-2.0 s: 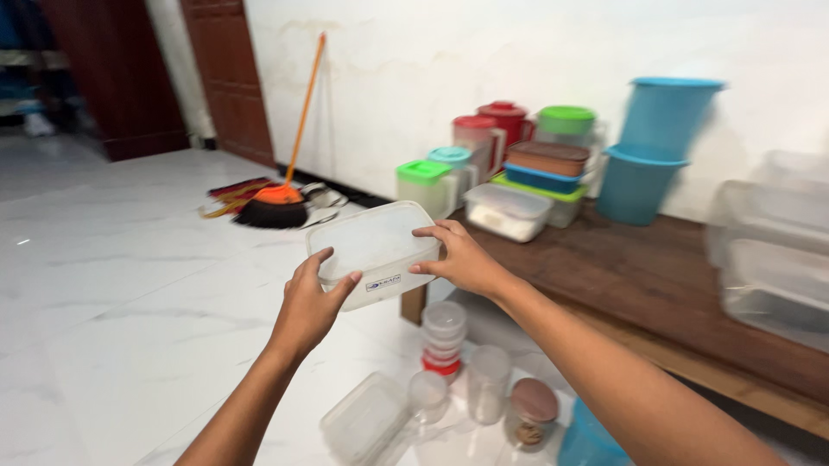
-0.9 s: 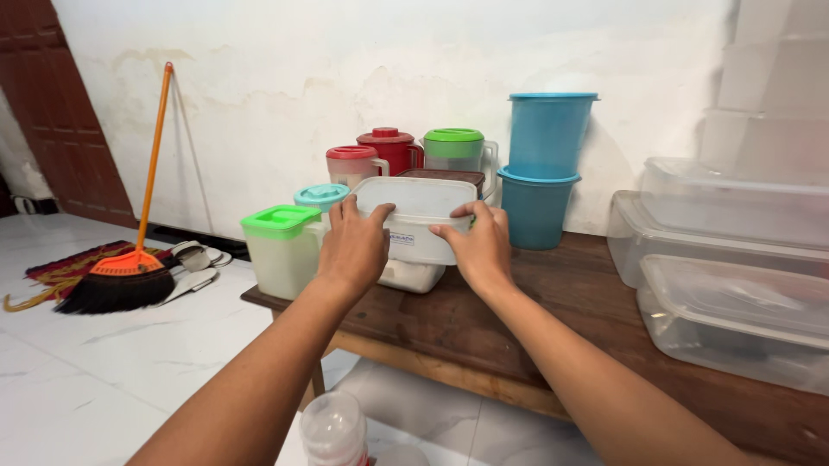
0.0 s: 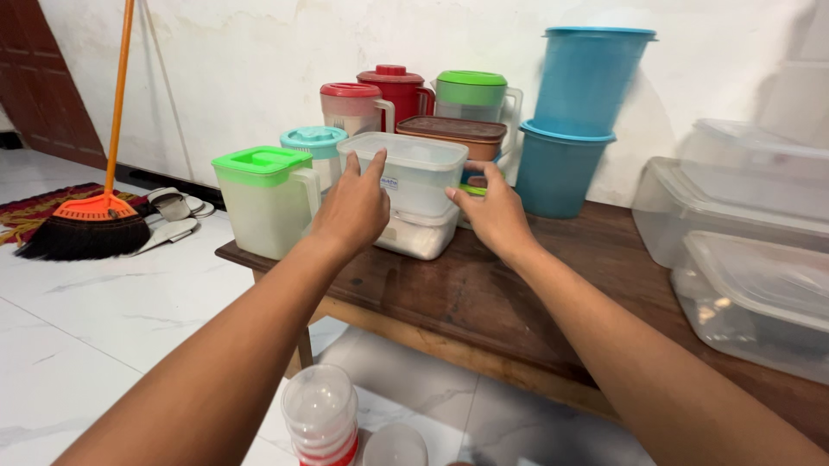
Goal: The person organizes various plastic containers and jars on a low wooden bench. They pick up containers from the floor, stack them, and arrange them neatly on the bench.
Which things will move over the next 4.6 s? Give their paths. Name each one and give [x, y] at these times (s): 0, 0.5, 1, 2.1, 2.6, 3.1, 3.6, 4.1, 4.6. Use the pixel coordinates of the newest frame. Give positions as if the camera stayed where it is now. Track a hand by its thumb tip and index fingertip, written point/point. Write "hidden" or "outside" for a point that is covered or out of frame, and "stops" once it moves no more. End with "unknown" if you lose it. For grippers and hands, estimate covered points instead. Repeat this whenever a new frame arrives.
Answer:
shallow clear rectangular container: outside outside outside [198, 422] [409, 368] [365, 273] stops
left hand: [377, 193]/[379, 148] [314, 330]/[312, 292] outside/[174, 451] outside/[85, 423] [361, 408]/[346, 368] [327, 287]/[323, 264] [305, 308]/[294, 264] outside outside
right hand: [450, 190]/[468, 171] [400, 319]/[404, 298] outside outside/[286, 379] [469, 409]/[485, 379] [403, 304]/[414, 295] [397, 321]/[420, 276] outside outside

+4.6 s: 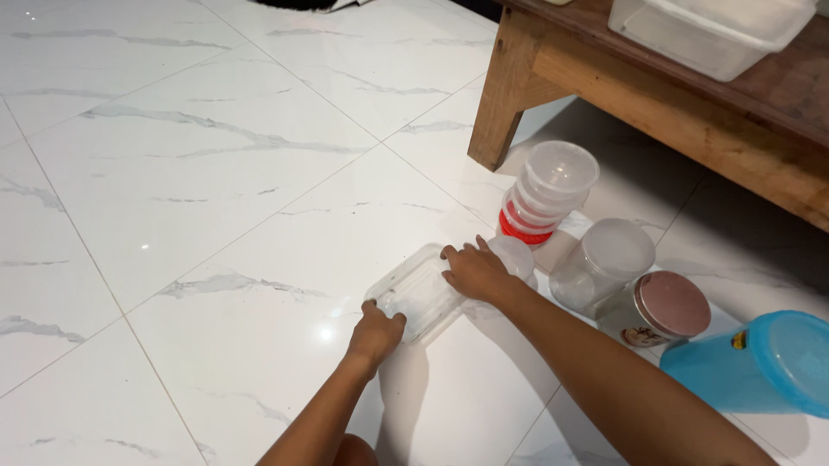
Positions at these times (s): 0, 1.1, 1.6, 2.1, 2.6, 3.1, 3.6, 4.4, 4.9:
shallow clear rectangular container: [417, 293] outside outside outside outside stops
tall blue lidded tumbler: [758, 366] [758, 366] [758, 366] [758, 366] [758, 366] [815, 394] outside outside outside
left hand: [397, 321]/[364, 305] outside outside outside outside outside outside outside outside
right hand: [447, 276]/[446, 259] outside outside outside outside outside outside outside outside

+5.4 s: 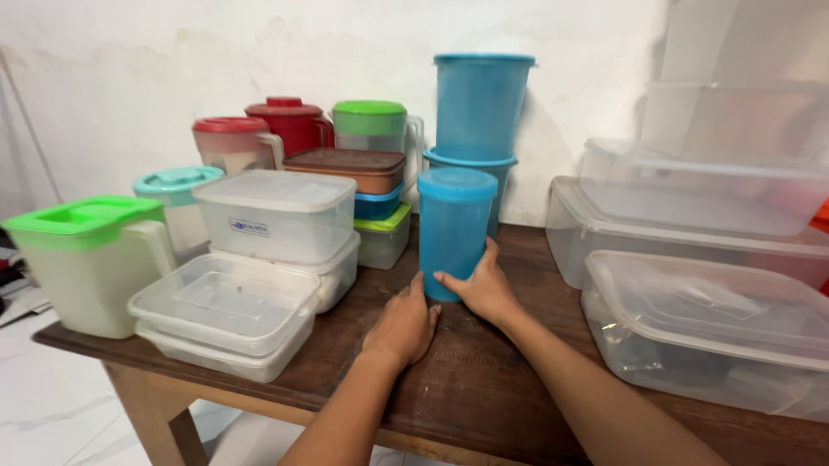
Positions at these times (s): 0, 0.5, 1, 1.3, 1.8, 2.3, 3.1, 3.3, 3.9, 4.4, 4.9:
tall blue lidded tumbler: [455, 233] [438, 214] stops
clear jar with pink lid: outside outside outside outside outside outside [450, 380] [446, 367] [420, 285] [414, 246] [412, 242]
left hand: [437, 308]/[417, 272] [434, 282]/[417, 256] [427, 283]/[417, 262] [396, 352]/[399, 321] outside outside [476, 414]/[407, 308] [465, 405]/[378, 297] [401, 334]/[377, 295] [400, 301]/[378, 261] [398, 298]/[378, 261]
right hand: [435, 274]/[488, 235] [425, 254]/[470, 233] [430, 262]/[474, 237] [432, 321]/[437, 294] outside outside [478, 386]/[517, 304] [452, 415]/[504, 314] [400, 332]/[458, 276] [399, 283]/[443, 253] [400, 285]/[455, 253]

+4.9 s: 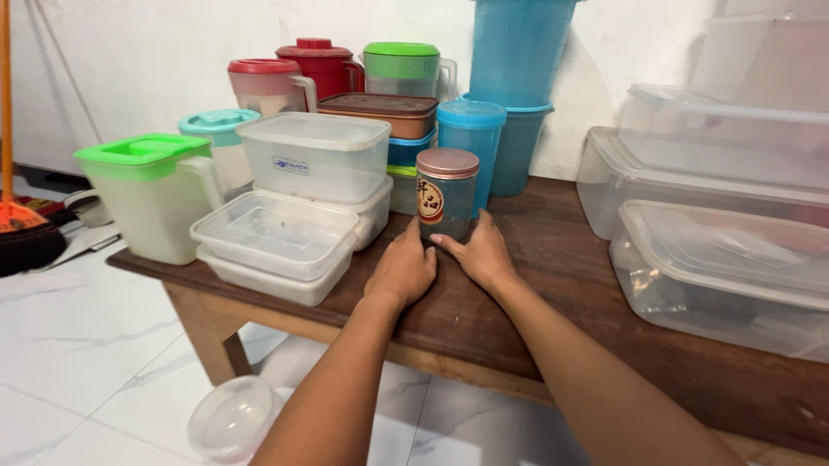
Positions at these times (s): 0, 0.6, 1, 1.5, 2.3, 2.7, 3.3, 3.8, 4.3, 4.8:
tall clear jar with white lid: outside outside outside outside [424, 307] [439, 253] [407, 209] [401, 207] stops
left hand: [431, 251]/[412, 216] [306, 419]/[314, 380] outside/[306, 449] outside/[293, 445] [456, 363]/[353, 258] [451, 297]/[381, 219] [400, 271]/[368, 232] [397, 269]/[366, 236] [291, 360]/[271, 308] [185, 443]/[177, 395]
right hand: [432, 239]/[486, 211] [374, 425]/[378, 379] outside/[351, 436] outside/[350, 420] [444, 388]/[477, 279] [426, 328]/[486, 235] [402, 267]/[447, 203] [399, 268]/[450, 207] [343, 328]/[355, 285] [260, 439]/[280, 380]

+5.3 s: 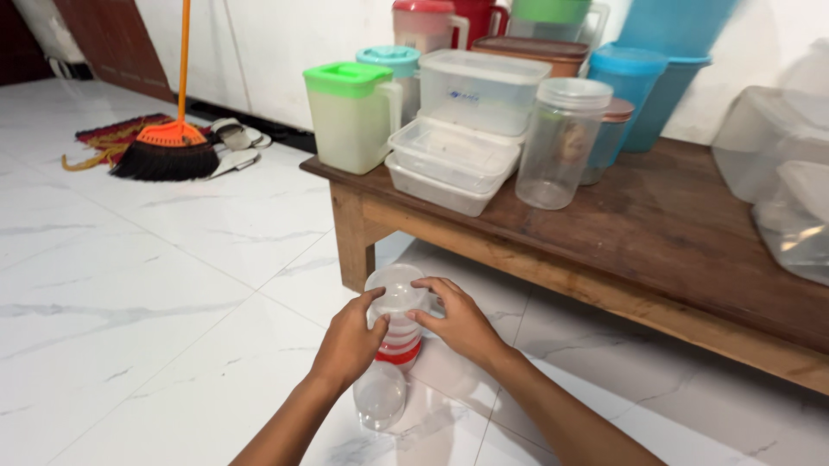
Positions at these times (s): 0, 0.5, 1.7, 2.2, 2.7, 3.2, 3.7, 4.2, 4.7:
small round clear tub: [396, 290] [579, 250] [743, 234] [753, 229] stops
small round clear tub: [399, 321] [399, 321] [399, 321] [399, 321] [405, 313] [437, 290] [701, 172] [711, 183] [717, 196]
left hand: [386, 315]/[380, 289] [562, 287]/[550, 248] [711, 261]/[708, 223] [542, 278]/[541, 247] [381, 321]/[375, 304] [414, 307]/[412, 291] [671, 210]/[666, 176] [689, 189]/[679, 175] [683, 181]/[677, 190]
right hand: [409, 315]/[413, 285] [582, 289]/[593, 246] [738, 266]/[756, 235] [562, 289]/[562, 260] [412, 343]/[416, 307] [450, 336]/[446, 303] [708, 214]/[701, 182] [707, 200]/[699, 186] [692, 244]/[709, 218]

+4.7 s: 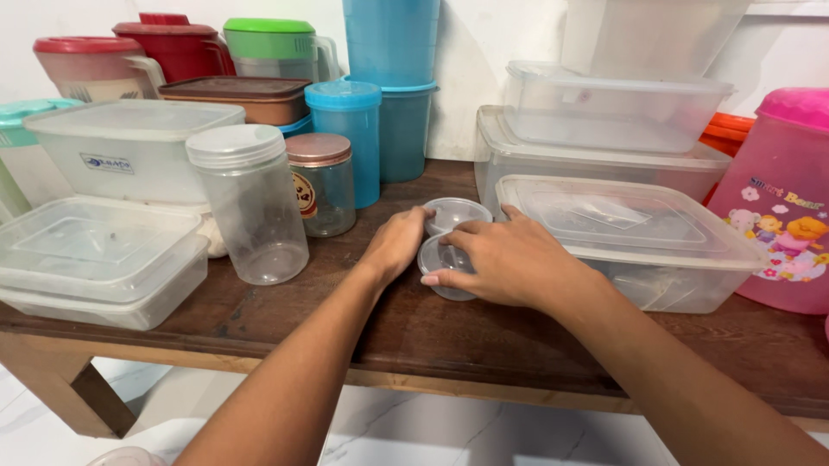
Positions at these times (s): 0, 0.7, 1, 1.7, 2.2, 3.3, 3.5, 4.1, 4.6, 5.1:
small round clear tub: hidden hidden outside [72, 462] [330, 290] [396, 204] stops
small round clear tub: outside outside outside outside outside outside outside outside outside [251, 302]
left hand: [422, 208]/[430, 214] [235, 290]/[265, 273] outside/[69, 447] outside [315, 334]/[303, 302] [383, 244]/[372, 203] [261, 310]/[264, 279] outside outside [220, 359]/[213, 318]
right hand: [430, 280]/[451, 242] [344, 334]/[353, 249] outside/[104, 452] outside [335, 342]/[335, 300] [410, 279]/[435, 211] [306, 342]/[303, 285] outside outside [289, 351]/[281, 310]

